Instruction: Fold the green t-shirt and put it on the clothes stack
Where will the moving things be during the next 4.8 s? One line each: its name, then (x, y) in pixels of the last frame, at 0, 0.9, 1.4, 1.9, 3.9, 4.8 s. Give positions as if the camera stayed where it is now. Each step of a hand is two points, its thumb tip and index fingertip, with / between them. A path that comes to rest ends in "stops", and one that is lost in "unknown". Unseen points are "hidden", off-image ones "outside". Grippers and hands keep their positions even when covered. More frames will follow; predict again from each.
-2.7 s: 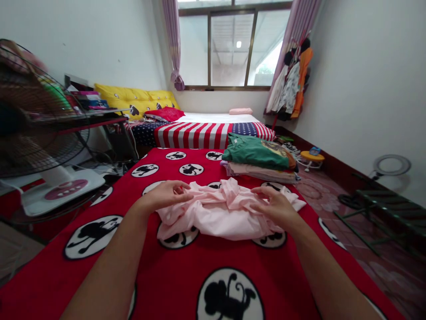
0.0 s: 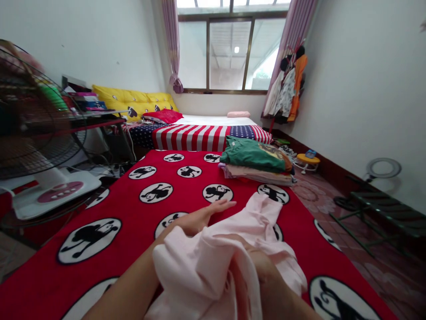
pink t-shirt: (230, 258) (214, 234) (216, 240) (218, 219) (210, 223) (210, 223)
left hand: (222, 239)/(235, 212) (173, 174)/(172, 174) (185, 210)/(184, 205) (173, 172)/(161, 159) (156, 174)/(156, 175) (167, 196)/(159, 203)
right hand: (216, 292)/(210, 292) (256, 189)/(257, 183) (244, 209)/(251, 204) (248, 193)/(253, 179) (240, 221)/(241, 221) (244, 271)/(238, 265)

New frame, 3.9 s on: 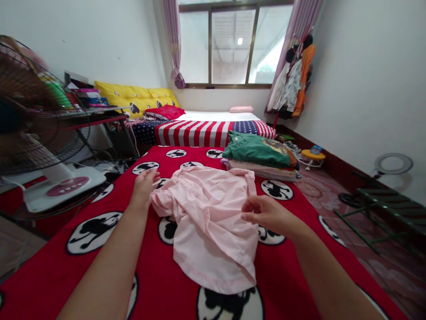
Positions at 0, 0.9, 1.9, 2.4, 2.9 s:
pink t-shirt: (213, 218) (213, 217) (209, 210) (212, 250) (211, 253)
left hand: (159, 169)/(158, 170) (170, 190)/(163, 197) (96, 208)/(96, 211) unknown
right hand: (243, 216)/(244, 216) (247, 264)/(241, 258) (335, 202)/(333, 201) outside (298, 253)/(294, 253)

